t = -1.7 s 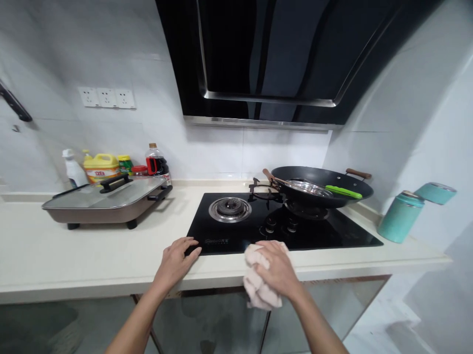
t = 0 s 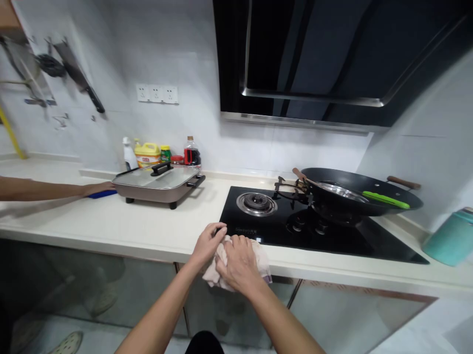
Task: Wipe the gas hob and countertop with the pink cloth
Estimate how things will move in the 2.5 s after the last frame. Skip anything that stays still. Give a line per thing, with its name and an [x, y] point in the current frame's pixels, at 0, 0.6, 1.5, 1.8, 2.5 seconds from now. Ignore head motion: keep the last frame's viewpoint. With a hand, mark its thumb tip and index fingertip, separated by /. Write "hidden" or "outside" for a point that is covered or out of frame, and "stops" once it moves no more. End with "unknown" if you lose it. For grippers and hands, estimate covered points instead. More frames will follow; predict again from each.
pink cloth: [233, 263] [166, 308] [194, 243] [202, 244] [188, 277]
left hand: [225, 230]/[226, 228] [158, 284]/[176, 280] [214, 233]/[207, 228] [225, 243]/[214, 225] [189, 279]/[192, 260]
right hand: [218, 258]/[223, 250] [166, 289]/[159, 281] [266, 242]/[265, 237] stops

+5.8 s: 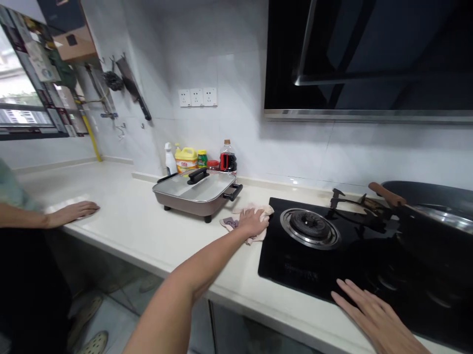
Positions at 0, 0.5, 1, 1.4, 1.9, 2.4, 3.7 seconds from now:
pink cloth: [250, 221] [233, 278] [154, 248] [163, 258] [225, 286] [147, 263] [306, 334]
left hand: [269, 222]/[263, 212] [248, 289]/[248, 259] [170, 239]/[165, 230] [173, 253]/[168, 247] [233, 318]/[226, 281] [150, 283]/[155, 250] outside/[332, 323]

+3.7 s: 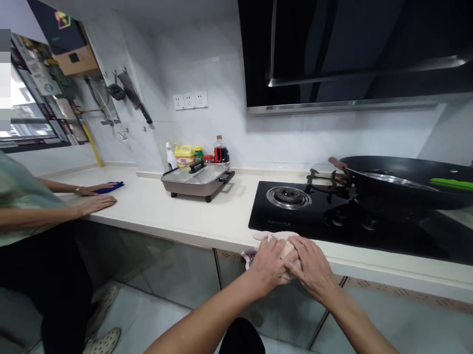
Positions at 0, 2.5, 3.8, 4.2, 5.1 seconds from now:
pink cloth: [279, 256] outside [292, 237] [312, 215] [283, 233]
left hand: [293, 269]/[296, 248] [251, 221]/[247, 226] [249, 220]/[246, 223] [247, 218]/[245, 224] [241, 211]/[240, 218]
right hand: [286, 260]/[287, 240] outside [291, 242]/[288, 236] [300, 201]/[297, 191] [275, 235]/[277, 234]

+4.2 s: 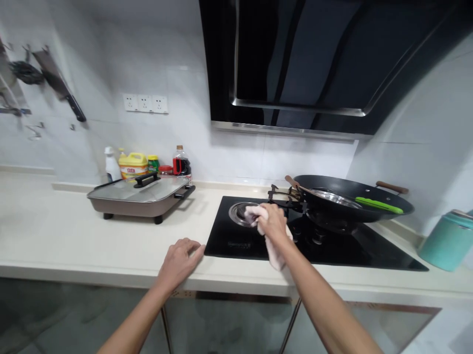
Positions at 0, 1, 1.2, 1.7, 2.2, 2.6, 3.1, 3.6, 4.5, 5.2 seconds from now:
pink cloth: [272, 236] [243, 261] [296, 261] [301, 254] [281, 240] [331, 268] [361, 259] [320, 260] [268, 273] [281, 277]
left hand: [203, 246]/[201, 253] [196, 238]/[196, 246] [197, 239]/[198, 247] [201, 240]/[200, 248] [200, 240]/[198, 248] [201, 243]/[199, 248] [202, 244]/[200, 250] [205, 245]/[201, 250] [198, 241]/[196, 246] [201, 241]/[198, 247]
right hand: [262, 221]/[259, 211] [235, 265]/[237, 262] [291, 259]/[287, 254] [293, 235]/[294, 237] [258, 235]/[267, 232] [313, 251]/[317, 249] [342, 240]/[338, 234] [307, 258]/[305, 253] [256, 270]/[255, 264] unknown

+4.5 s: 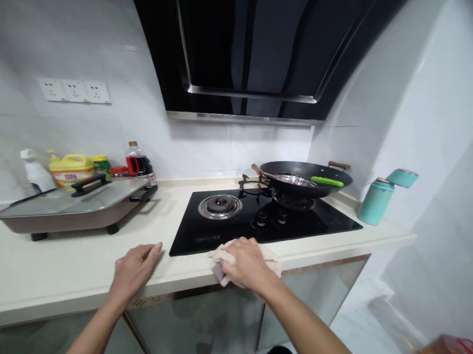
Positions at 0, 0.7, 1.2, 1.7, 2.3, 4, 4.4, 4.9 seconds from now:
pink cloth: [236, 262] [249, 262] [257, 263] [181, 285] [176, 299] [355, 250] [380, 256] [348, 236]

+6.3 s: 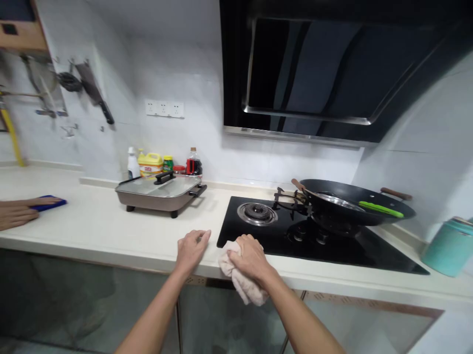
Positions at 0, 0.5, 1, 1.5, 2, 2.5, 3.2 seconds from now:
pink cloth: [241, 271] [245, 214] [240, 249] [244, 246] [262, 250] [160, 238] [141, 275]
left hand: [209, 232]/[210, 238] [205, 232]/[207, 242] [228, 240]/[228, 229] [264, 265]/[258, 243] [284, 264]/[273, 247] [172, 239]/[161, 233] [147, 270]/[152, 260]
right hand: [231, 253]/[236, 253] [242, 222]/[247, 209] [244, 266]/[235, 248] [286, 253]/[283, 248] [290, 258]/[287, 252] [291, 262]/[289, 253] [287, 262]/[285, 253]

